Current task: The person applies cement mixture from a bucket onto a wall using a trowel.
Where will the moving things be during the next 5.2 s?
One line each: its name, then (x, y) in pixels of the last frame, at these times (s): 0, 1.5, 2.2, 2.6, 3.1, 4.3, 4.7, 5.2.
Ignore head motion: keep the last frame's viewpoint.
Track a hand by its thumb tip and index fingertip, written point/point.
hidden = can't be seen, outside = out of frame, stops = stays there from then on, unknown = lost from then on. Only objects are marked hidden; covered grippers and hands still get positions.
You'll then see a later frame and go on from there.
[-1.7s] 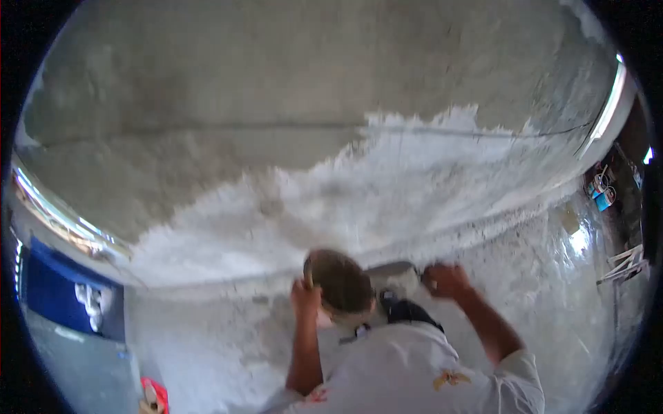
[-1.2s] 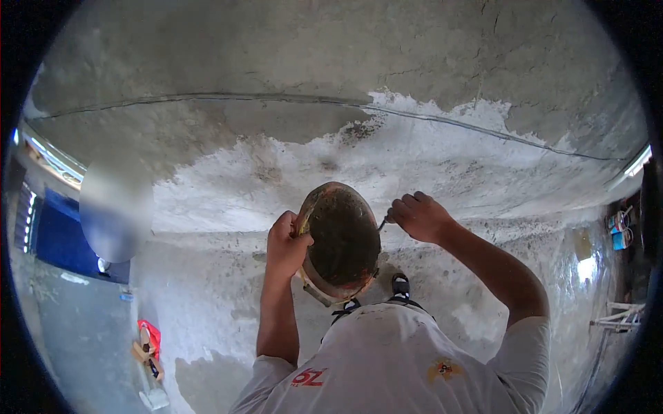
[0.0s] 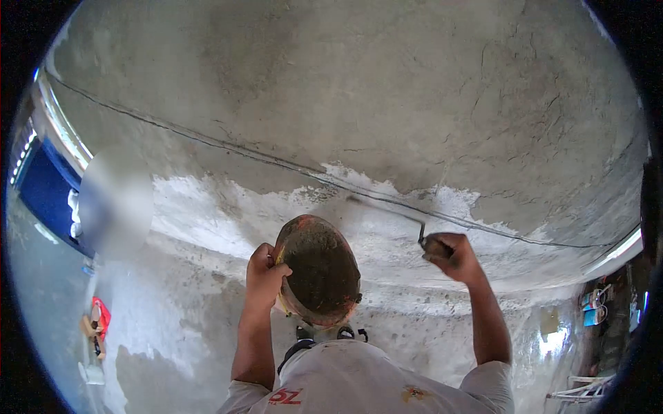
round bucket of cement: (317, 270) (282, 273) (284, 278) (279, 280) (285, 285) (311, 299) (307, 285) (279, 283)
pointed metal trowel: (406, 216) (366, 173) (389, 173) (377, 168) (428, 203) (328, 305) (348, 275) (334, 221)
left hand: (287, 271)/(279, 261) (262, 273)/(256, 266) (263, 278)/(258, 271) (259, 279)/(254, 272) (262, 282)/(257, 274) (284, 296)/(278, 288) (275, 286)/(267, 275) (251, 286)/(245, 277)
right hand: (424, 257)/(428, 245) (396, 194)/(403, 187) (420, 200)/(430, 198) (415, 203)/(420, 194) (449, 237)/(459, 233) (353, 314)/(352, 303) (369, 301)/(371, 287) (341, 254)/(345, 256)

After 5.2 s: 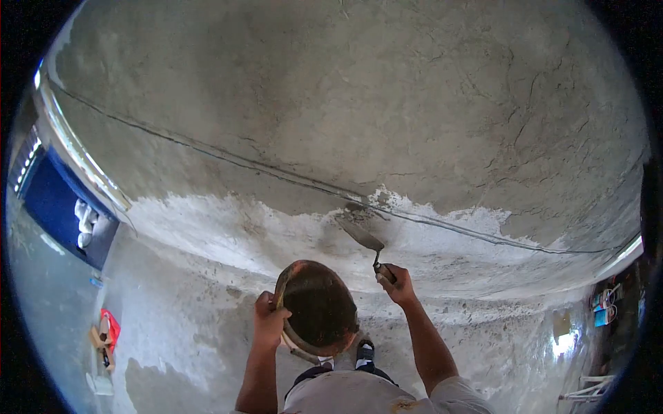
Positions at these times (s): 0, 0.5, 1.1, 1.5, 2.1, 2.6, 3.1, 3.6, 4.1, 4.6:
round bucket of cement: (316, 308) (298, 306) (292, 309) (291, 308) (294, 312) (291, 314) (286, 314) (283, 315) (278, 316) (272, 314)
pointed metal trowel: (369, 242) (374, 231) (354, 233) (359, 223) (355, 249) (350, 222) (369, 258) (360, 218) (365, 212) (404, 244)
left hand: (286, 313)/(279, 304) (271, 312)/(264, 301) (264, 315)/(256, 305) (264, 315)/(256, 305) (268, 317)/(260, 307) (264, 319)/(257, 310) (259, 319)/(254, 309) (260, 325)/(253, 317) (258, 325)/(250, 315) (251, 321)/(243, 312)
right hand: (377, 276)/(380, 277) (375, 256)/(372, 259) (359, 262)/(360, 269) (364, 248)/(365, 257) (361, 277)/(362, 285) (358, 243)/(362, 254) (373, 284)/(372, 294) (377, 247)/(378, 252) (378, 235)/(383, 242) (410, 277)/(411, 286)

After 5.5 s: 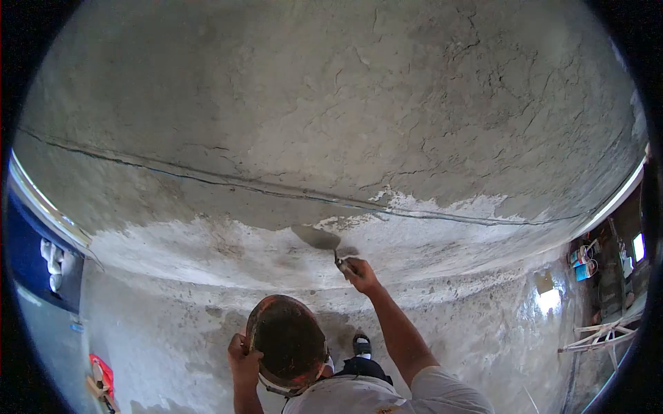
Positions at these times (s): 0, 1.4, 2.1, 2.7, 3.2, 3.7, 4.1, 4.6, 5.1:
round bucket of cement: (286, 343) (299, 336) (330, 338) (360, 337) (374, 340) (363, 348) (353, 347) (323, 348) (291, 352)
pointed metal trowel: (327, 243) (327, 321) (404, 309) (401, 314) (408, 293) (402, 325) (392, 320) (391, 265) (365, 256)
left hand: (260, 355)/(249, 347) (275, 349)/(264, 342) (297, 356)/(286, 350) (331, 352)/(319, 345) (340, 354)/(330, 349) (332, 344)/(323, 337) (320, 357)/(311, 352) (295, 359)/(284, 355) (269, 366)/(261, 363)
right hand: (341, 267)/(345, 273) (361, 325)/(366, 310) (417, 324)/(419, 319) (426, 316)/(428, 319) (442, 267)/(433, 264) (437, 301)/(421, 299) (429, 325)/(419, 312) (422, 299)/(418, 290) (390, 289)/(387, 283)

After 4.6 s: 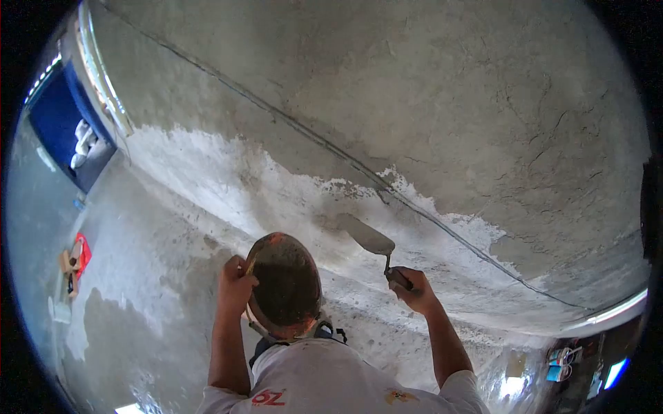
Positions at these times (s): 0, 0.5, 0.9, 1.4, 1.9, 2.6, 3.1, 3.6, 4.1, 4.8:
round bucket of cement: (283, 285) (256, 281) (243, 280) (236, 274) (242, 275) (246, 274) (273, 282) (309, 283) (310, 269) (310, 269)
pointed metal trowel: (375, 243) (358, 228) (364, 198) (371, 189) (350, 221) (389, 208) (361, 290) (347, 274) (343, 270) (318, 287)
left hand: (254, 281)/(248, 273) (231, 285)/(225, 279) (221, 283)/(214, 278) (213, 278)/(207, 269) (213, 271)/(207, 262) (217, 268)/(211, 259) (243, 274)/(239, 265) (275, 278)/(270, 269) (278, 265)/(274, 255) (282, 259)/(277, 249)
right hand: (388, 287)/(389, 278) (366, 267)/(366, 261) (372, 237)/(374, 232) (376, 229)/(378, 227) (356, 256)/(359, 254) (381, 239)/(385, 234) (370, 316)/(375, 315) (361, 278)/(359, 271) (358, 275)/(352, 267) (337, 285)/(332, 278)

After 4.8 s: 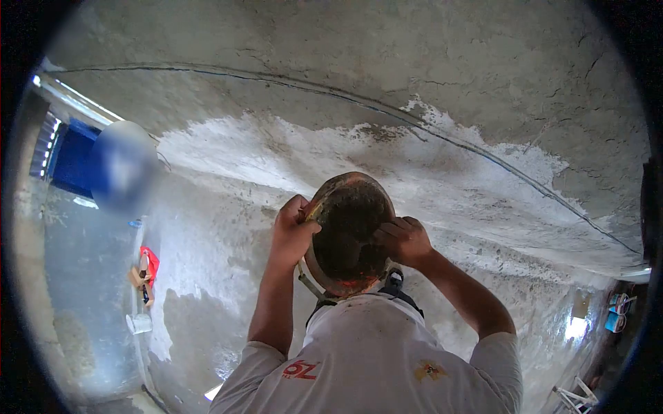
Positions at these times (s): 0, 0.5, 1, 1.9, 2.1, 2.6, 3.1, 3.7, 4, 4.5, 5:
round bucket of cement: (348, 234) (345, 230) (345, 231) (338, 230) (338, 230) (333, 230) (332, 231) (330, 240) (329, 240) (323, 243) (324, 247)
pointed metal trowel: (365, 248) (389, 229) (409, 209) (481, 147) (483, 124) (459, 146) (454, 117) (457, 111) (499, 150) (418, 163) (435, 134)
left hand: (315, 229)/(308, 219) (313, 222)/(304, 214) (312, 219)/(302, 211) (311, 225)/(300, 219) (310, 227)/(301, 221) (304, 229)/(294, 224) (304, 228)/(294, 223) (303, 236)/(294, 229) (299, 238)/(290, 232) (293, 242)/(287, 235) (295, 246)/(288, 237)
right hand: (385, 243)/(378, 236) (428, 239)/(428, 231) (440, 235)/(448, 224) (504, 191)/(509, 189) (512, 185)/(515, 180) (481, 181)/(488, 178) (487, 166)/(490, 155) (496, 164)/(498, 153) (522, 199)/(527, 193) (437, 202)/(443, 194) (441, 173)/(445, 170)

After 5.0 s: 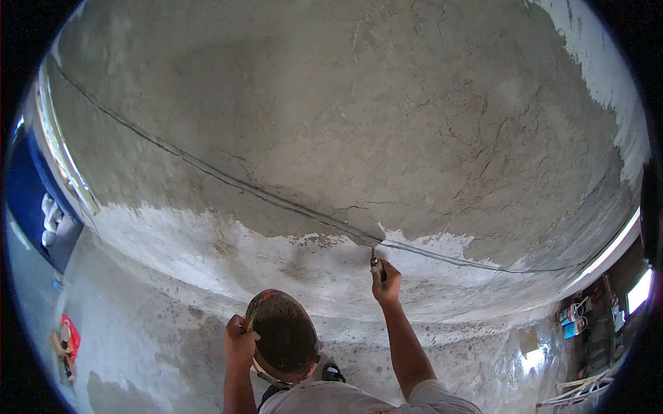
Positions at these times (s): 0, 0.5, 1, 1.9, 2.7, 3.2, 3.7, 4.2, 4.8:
round bucket of cement: (282, 336) (286, 332) (286, 332) (294, 323) (298, 329) (290, 326) (291, 330) stops
pointed metal trowel: (368, 238) (370, 301) (313, 330) (339, 317) (388, 226) (386, 227) (410, 235) (397, 227) (386, 216)
left hand: (255, 337)/(248, 329) (257, 334)/(252, 327) (263, 331)/(254, 324) (267, 323)/(261, 312) (274, 325)/(266, 319) (266, 325)/(258, 319) (268, 329)/(262, 322) (264, 331)/(255, 325) (263, 331)/(256, 324)
right hand: (374, 267)/(376, 264) (372, 329)/(372, 334) (353, 322)/(351, 318) (365, 329)/(371, 319) (428, 254)/(428, 245) (422, 251)/(424, 245) (439, 261)/(444, 258) (428, 253)/(433, 249) (417, 244)/(420, 236)

